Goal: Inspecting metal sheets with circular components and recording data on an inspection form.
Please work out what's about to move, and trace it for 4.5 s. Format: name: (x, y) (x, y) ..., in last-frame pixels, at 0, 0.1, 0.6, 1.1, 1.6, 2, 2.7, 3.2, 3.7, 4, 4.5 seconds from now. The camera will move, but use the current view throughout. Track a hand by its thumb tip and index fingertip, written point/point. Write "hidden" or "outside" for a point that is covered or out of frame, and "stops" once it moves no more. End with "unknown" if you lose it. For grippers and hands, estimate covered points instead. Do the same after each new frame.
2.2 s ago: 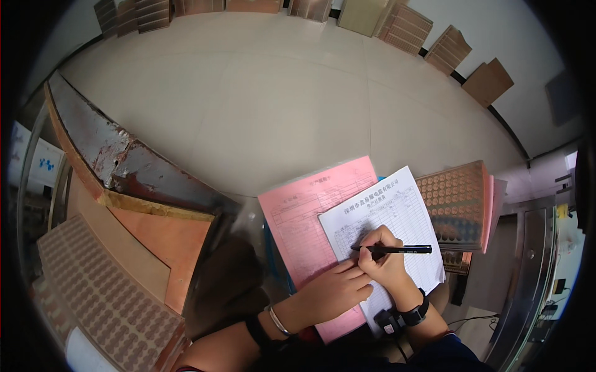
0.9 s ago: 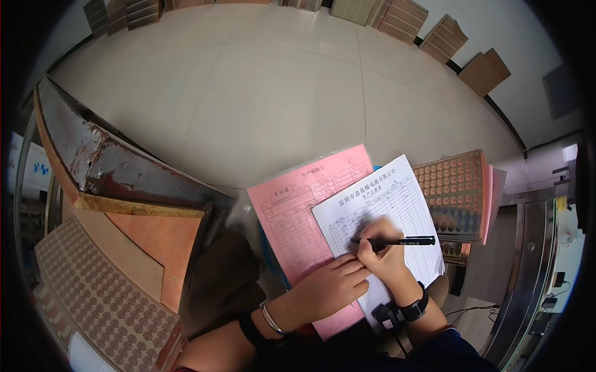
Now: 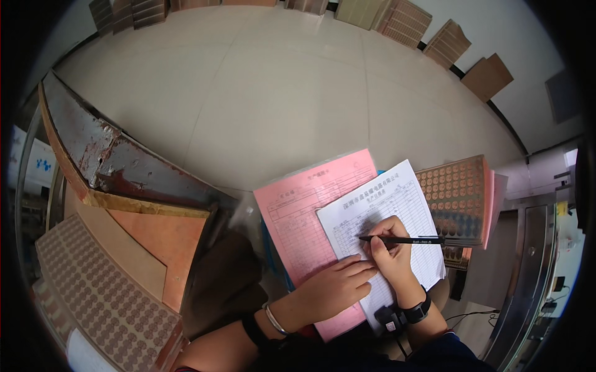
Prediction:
black pen: (403, 240) (405, 239) (408, 244) (406, 244) (407, 242) (406, 243) (415, 237) (410, 240) (410, 240) (411, 239) (416, 235)
right hand: (370, 238)/(376, 236) (372, 235)/(378, 233) (369, 232)/(381, 239) (367, 231)/(381, 239) (369, 230)/(381, 237) (369, 230)/(381, 236) (379, 225)/(389, 233) (372, 228)/(385, 235) (373, 227)/(385, 234) (374, 227)/(386, 235) (379, 223)/(390, 231)

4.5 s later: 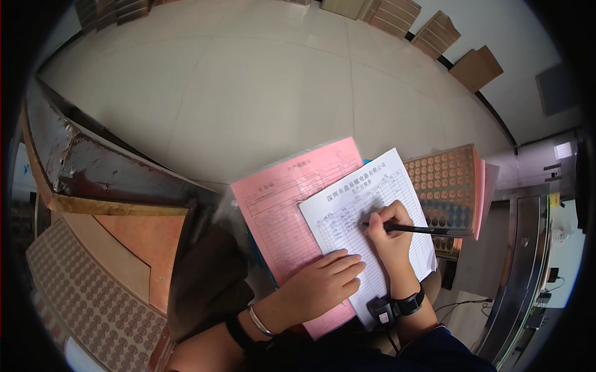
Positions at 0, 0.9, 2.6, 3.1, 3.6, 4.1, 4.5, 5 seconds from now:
black pen: (406, 228) (448, 230) (421, 214) (410, 238) (401, 246) (429, 218) (423, 215) (421, 216)
white inspection form pad: (371, 229) (359, 239) (355, 238) (353, 242) (348, 247) (349, 248) (347, 246) (346, 244)
pink form in clear sleeve: (302, 230) (290, 235) (288, 233) (292, 237) (282, 232) (277, 223) stops
left hand: (350, 291)/(354, 283) (352, 281)/(359, 272) unknown
right hand: (367, 216)/(378, 224) (431, 209)/(418, 212) (390, 200)/(399, 210) (414, 206)/(415, 197) (407, 215)/(409, 205) (407, 206)/(405, 210) (390, 203)/(399, 211) (388, 203)/(398, 213)

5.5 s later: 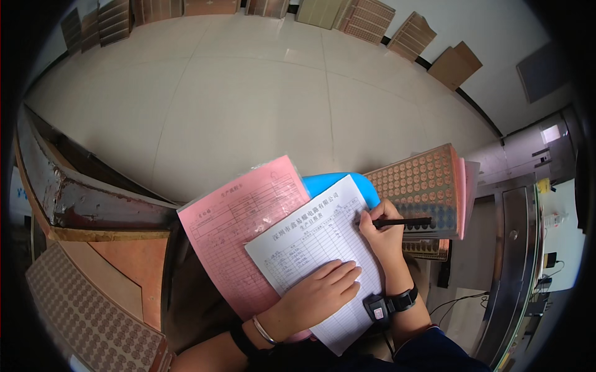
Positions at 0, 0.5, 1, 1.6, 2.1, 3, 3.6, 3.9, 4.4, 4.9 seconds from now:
black pen: (396, 222) (396, 221) (397, 221) (425, 238) (361, 293) (388, 290) (385, 298) (425, 291) (370, 261) (366, 270)
white inspection form pad: (321, 257) (321, 256) (321, 256) (325, 264) (334, 268) (322, 291) stops
pink form in clear sleeve: (251, 239) (251, 239) (251, 239) (253, 248) (197, 292) (332, 245) (331, 240) (342, 251) (347, 236) (341, 237)
left hand: (346, 297)/(356, 283) (345, 297)/(355, 283) (345, 297)/(355, 283) (230, 257)/(208, 231) (199, 352)/(198, 343) (304, 293)/(291, 273) (354, 320)/(353, 291) (344, 308)/(343, 285) (297, 337)/(298, 298) (312, 331)/(312, 310)
right hand: (360, 213)/(372, 222) (362, 213)/(374, 221) (363, 212)/(375, 220) (412, 214)/(404, 215) (355, 271)/(352, 260) (386, 277)/(400, 262) (390, 280)/(394, 271) (426, 270)/(412, 249) (339, 256)/(342, 257) (330, 266)/(341, 271)

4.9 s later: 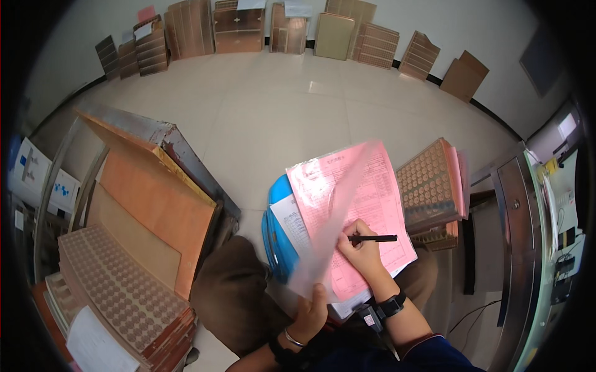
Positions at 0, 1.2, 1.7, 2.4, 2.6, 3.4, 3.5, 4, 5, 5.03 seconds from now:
black pen: (369, 238) (367, 237) (368, 236) (371, 233) (373, 231) (373, 231) (373, 230) (361, 264) (175, 325) (173, 325)
pink form in clear sleeve: (350, 217) (351, 216) (350, 216) (349, 217) (350, 217) (350, 217) (349, 216) (338, 234) outside outside
left hand: (321, 286)/(323, 272) (304, 282)/(312, 259) (304, 281)/(314, 261) (305, 278)/(318, 262) (306, 277)/(319, 266) (311, 277)/(320, 263) (311, 278)/(318, 262) (294, 251)/(295, 243) unknown
right hand: (338, 234)/(348, 239) (340, 232)/(350, 237) (342, 232)/(352, 238) (342, 230)/(352, 234) (344, 230)/(353, 235) (346, 228)/(356, 234) (346, 228)/(354, 233) (331, 261)/(322, 246) (153, 340)/(142, 323) (150, 339)/(141, 322)

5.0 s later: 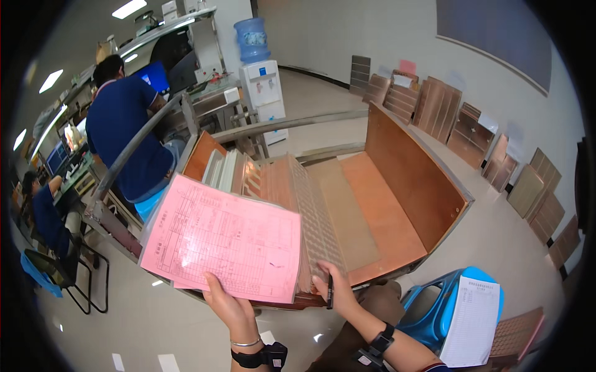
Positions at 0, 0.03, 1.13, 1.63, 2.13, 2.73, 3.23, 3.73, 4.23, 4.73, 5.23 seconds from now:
black pen: (331, 288) (328, 286) (345, 286) (427, 330) (480, 351) hidden hidden hidden hidden hidden hidden
pink form in clear sleeve: (225, 242) (224, 240) (262, 234) (255, 239) (255, 239) hidden hidden hidden hidden hidden hidden
metal sheet with copper circles: (512, 339) (512, 339) (512, 339) (512, 339) (512, 339) (512, 339) (512, 339) (512, 339) (520, 329) (517, 314) (517, 319)
left hand: (206, 273)/(211, 258) (206, 273)/(212, 259) (269, 263)/(272, 254) (275, 281)/(258, 271) (435, 328)/(444, 320) (449, 306)/(452, 306) (464, 314)/(467, 316) (444, 352)/(464, 344) (454, 343)/(476, 333) (457, 339)/(475, 328) (463, 337)/(481, 326)
right hand: (315, 279)/(321, 264) (313, 277)/(320, 263) (328, 273)/(331, 256) (445, 299)/(450, 283) (483, 341)/(493, 340) unknown

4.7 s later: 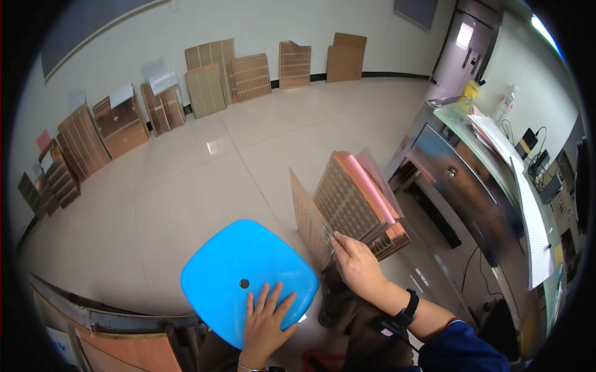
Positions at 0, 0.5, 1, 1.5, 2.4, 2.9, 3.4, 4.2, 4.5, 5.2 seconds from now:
metal sheet with copper circles: (312, 223) (321, 215) (325, 214) (323, 214) (315, 219) (330, 214) (338, 214) (293, 264) (281, 282) (292, 282)
small stack of copper sheets: (346, 197) (346, 190) (349, 188) (338, 190) (323, 193) (347, 190) hidden hidden hidden hidden
left hand: (299, 325)/(294, 297) (298, 324)/(295, 295) (300, 324)/(295, 297) (299, 323)/(295, 295) (298, 323)/(294, 295) (301, 323)/(294, 296) (302, 321)/(297, 296) (207, 363)/(193, 339) outside/(187, 353) outside/(192, 351)
right hand: (341, 258)/(337, 240) (357, 227)/(362, 203) (359, 224)/(360, 211) (354, 227)/(351, 210) (342, 235)/(339, 216) (366, 220)/(366, 207) (391, 205)/(391, 198) (441, 240)/(429, 231) (428, 248)/(416, 241) (432, 251)/(420, 245)

